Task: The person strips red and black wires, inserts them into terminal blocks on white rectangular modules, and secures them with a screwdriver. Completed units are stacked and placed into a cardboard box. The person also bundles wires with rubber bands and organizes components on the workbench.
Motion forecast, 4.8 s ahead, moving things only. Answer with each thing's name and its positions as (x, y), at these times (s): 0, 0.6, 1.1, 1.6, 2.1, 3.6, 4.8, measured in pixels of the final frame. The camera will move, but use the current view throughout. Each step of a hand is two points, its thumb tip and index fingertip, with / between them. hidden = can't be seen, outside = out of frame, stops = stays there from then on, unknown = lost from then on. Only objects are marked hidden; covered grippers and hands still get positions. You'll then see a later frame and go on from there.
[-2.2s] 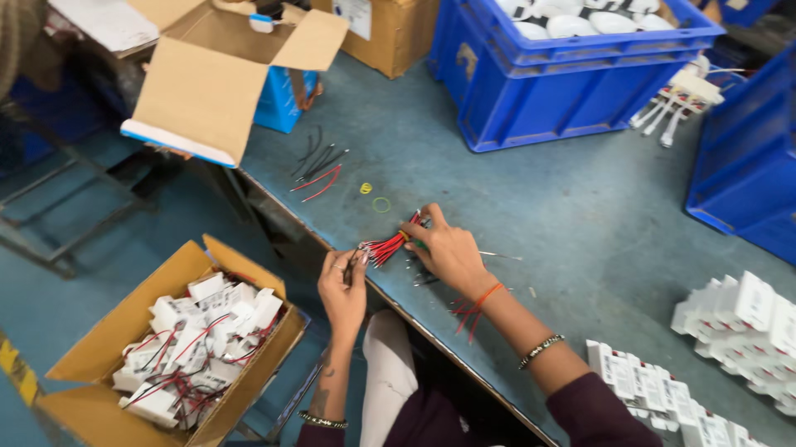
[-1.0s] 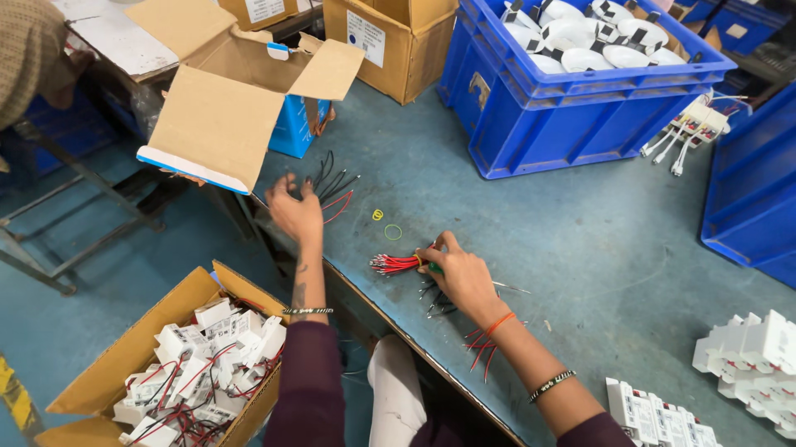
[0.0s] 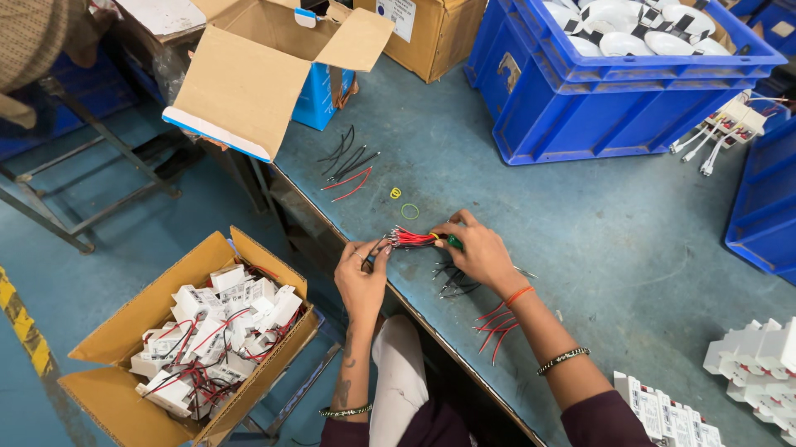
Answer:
banded bundle of red and black wires: (420, 238) (420, 238) (420, 238) (418, 237) (419, 238) (429, 228) (441, 237)
green-handled screwdriver: (454, 242) (453, 242) (452, 242) (451, 241) (453, 242) (468, 223) (479, 231)
short black wire: (371, 257) (365, 259) (368, 249) (333, 238) (294, 227) (359, 218) (369, 222)
short red wire: hidden hidden hidden (389, 247) (343, 196) (330, 141) (330, 141)
left hand: (387, 248)/(382, 238) (379, 246)/(376, 241) (385, 241)/(380, 240) (371, 248)/(370, 250) (306, 210)/(308, 214) (371, 209)/(376, 208) (381, 216)/(379, 217)
right hand: (437, 245)/(433, 232) (436, 245)/(432, 232) (437, 245)/(434, 233) (436, 244)/(432, 231) (439, 246)/(433, 232) (451, 231)/(442, 224) (459, 240)/(448, 229)

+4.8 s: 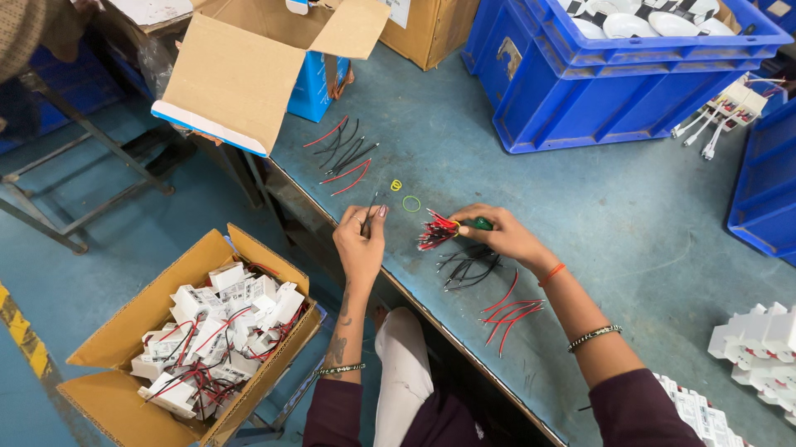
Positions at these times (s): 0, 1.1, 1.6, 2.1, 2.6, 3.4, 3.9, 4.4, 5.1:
banded bundle of red and black wires: (443, 230) (445, 232) (445, 230) (445, 231) (443, 232) (436, 244) (433, 239) (433, 239) (439, 231)
green-handled screwdriver: (481, 223) (483, 224) (483, 223) (482, 225) (480, 225) (477, 234) (511, 218) (777, 367) outside
short black wire: (369, 216) (367, 216) (368, 217) (368, 219) (367, 220) (369, 220) (370, 219) (366, 216) (423, 221)
left hand: (382, 210)/(380, 210) (381, 210)/(379, 210) (380, 211)/(378, 210) (381, 212)/(378, 211) (381, 212)/(379, 210) (384, 211)/(380, 211) (383, 211)/(379, 212) (382, 208)/(376, 209) (436, 238)/(422, 229)
right hand: (461, 233)/(450, 222) (462, 232)/(451, 223) (461, 230)/(450, 222) (462, 232)/(451, 222) (460, 233)/(449, 224) (454, 242)/(445, 228) (481, 224)/(482, 194) (728, 349)/(709, 319) outside

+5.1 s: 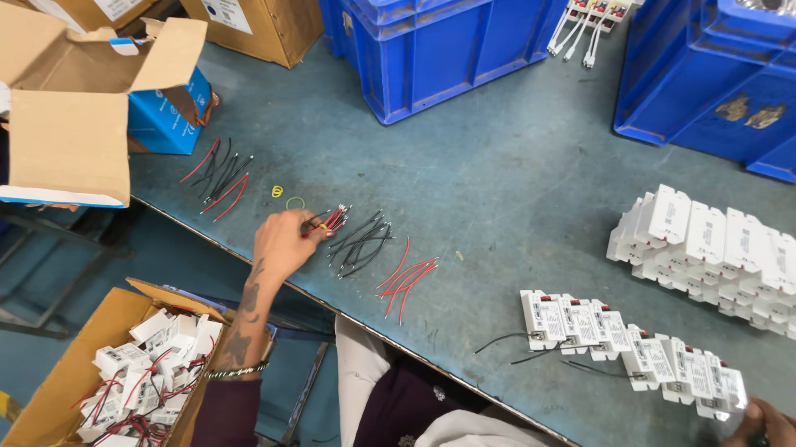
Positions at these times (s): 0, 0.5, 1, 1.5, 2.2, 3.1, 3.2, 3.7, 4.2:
banded bundle of red and black wires: (323, 225) (371, 242) (471, 317) (521, 369) (516, 370) (518, 371) (518, 371) (516, 371) (499, 352)
green-handled screwdriver: (759, 440) outside outside (591, 409) (591, 419) (590, 407) (590, 407) (590, 406) (611, 391)
short black wire: (313, 219) (339, 246) (409, 309) (485, 377) hidden hidden hidden hidden hidden
left hand: (330, 231)/(316, 226) (365, 256)/(362, 240) (466, 324)/(472, 305) (514, 378)/(523, 357) (513, 385)/(522, 359) (519, 393)/(523, 368) (520, 393)/(524, 368) (520, 392)/(525, 368) (505, 372)/(510, 350)

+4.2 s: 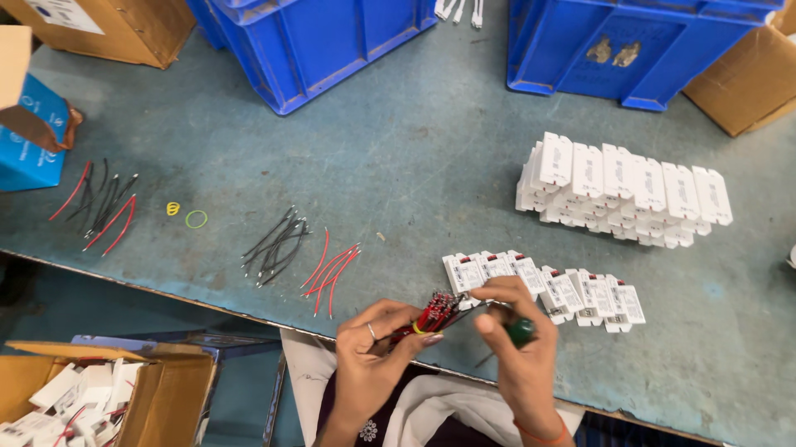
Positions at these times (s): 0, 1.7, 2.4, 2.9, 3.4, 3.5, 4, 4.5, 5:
banded bundle of red and black wires: (429, 319) (211, 225) stops
green-handled screwdriver: (520, 330) hidden outside (754, 381) (742, 364) (711, 345) (697, 323) (718, 293) (713, 289)
short black wire: hidden (359, 266) (548, 337) (586, 327) (544, 319) (539, 316) (562, 339) (587, 318) (576, 307)
left hand: (426, 337)/(428, 315) (354, 263)/(362, 271) (550, 335)/(550, 332) (590, 331)/(588, 330) (556, 316)/(551, 304) (551, 312)/(547, 302) (570, 335)/(573, 319) (587, 322)/(581, 320) (576, 313)/(576, 310)

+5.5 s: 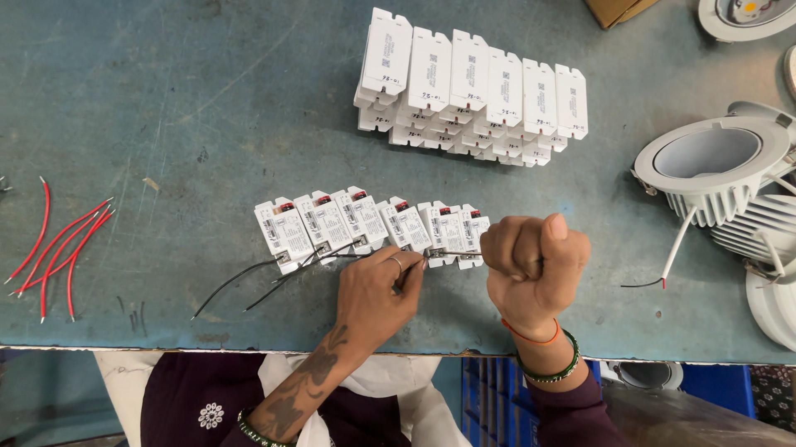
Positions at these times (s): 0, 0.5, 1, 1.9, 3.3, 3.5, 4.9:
green-handled screwdriver: (522, 253) (527, 251) (524, 251) (519, 248) (608, 237) (593, 254) (563, 253)
short black wire: (417, 262) (420, 257) (420, 258) (427, 253) (400, 268) stops
short black wire: hidden hidden hidden hidden hidden (55, 194) (468, 260)
left hand: (420, 267)/(421, 264) (422, 260)/(423, 255) (423, 260)/(423, 256) (430, 261)/(431, 252) outside (85, 218)/(84, 214) (467, 273)/(467, 260)
right hand: (560, 225)/(539, 273) (572, 226)/(546, 277) (571, 229)/(547, 279) (559, 225)/(542, 275) (670, 210)/(628, 259) (641, 224)/(616, 273) (585, 229)/(587, 275)

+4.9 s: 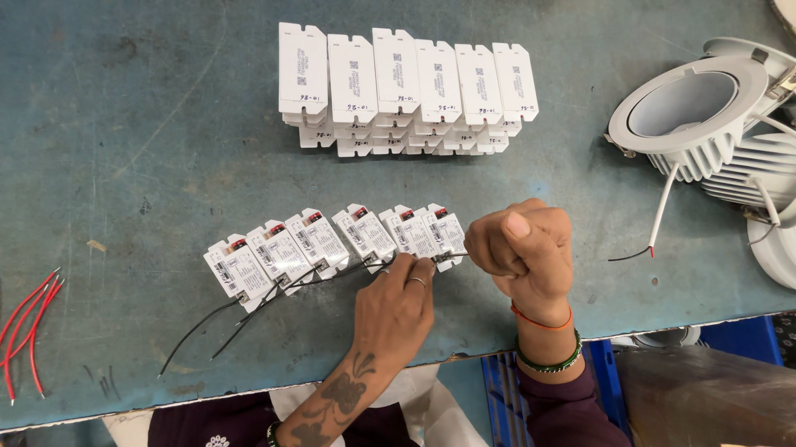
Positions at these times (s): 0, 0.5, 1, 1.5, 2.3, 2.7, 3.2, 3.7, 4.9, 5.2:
green-handled screwdriver: (504, 250) (496, 253) (513, 233) (524, 220) (535, 216) (529, 205) (529, 200) (387, 297) (141, 431) (242, 389)
short black wire: (432, 261) (436, 263) (434, 256) (390, 286) (390, 286) (390, 286) (390, 286) (390, 286) hidden hidden
bunch of loose red wires: (29, 327) (29, 327) (29, 327) outside outside (35, 312) (31, 297) (109, 315) (158, 374) (182, 299)
left hand: (428, 275)/(427, 262) (429, 281)/(433, 260) (424, 282)/(428, 269) outside outside outside/(13, 303) outside (56, 343)/(82, 318) (124, 385)/(157, 373) (138, 336)/(149, 313)
right hand: (517, 223)/(536, 268) (501, 233)/(521, 277) (536, 204)/(539, 254) (517, 250)/(546, 237) (557, 212)/(556, 233) (550, 195)/(558, 218) (545, 194)/(558, 216) (340, 295)/(319, 282) (75, 419)/(16, 405) (159, 351)/(144, 315)

